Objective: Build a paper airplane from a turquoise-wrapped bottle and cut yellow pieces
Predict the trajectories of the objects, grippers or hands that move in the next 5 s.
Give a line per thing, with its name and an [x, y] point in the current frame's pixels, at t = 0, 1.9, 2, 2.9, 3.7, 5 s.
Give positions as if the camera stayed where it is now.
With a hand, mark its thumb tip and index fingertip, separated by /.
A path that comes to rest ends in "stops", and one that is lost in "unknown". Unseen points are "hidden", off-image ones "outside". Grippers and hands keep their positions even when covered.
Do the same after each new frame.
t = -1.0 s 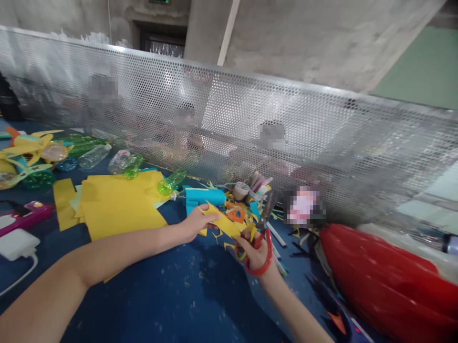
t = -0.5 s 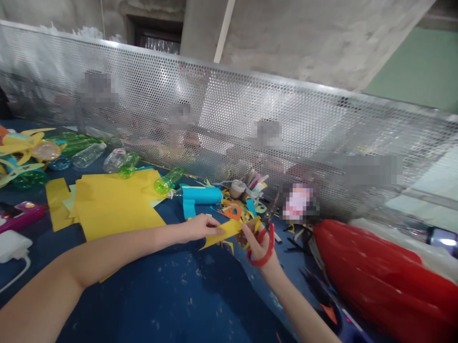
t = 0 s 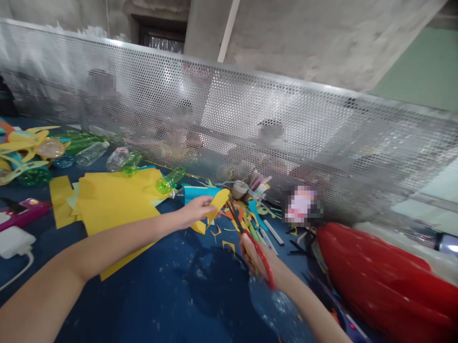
yellow paper strip piece: [218, 202] [209, 218] [210, 219] [221, 225] [224, 225] [205, 240]
left hand: [222, 208]/[220, 205] [220, 217]/[217, 208] [219, 218]/[217, 213] [226, 231]/[225, 222] [221, 230]/[222, 227] [200, 236]/[207, 241]

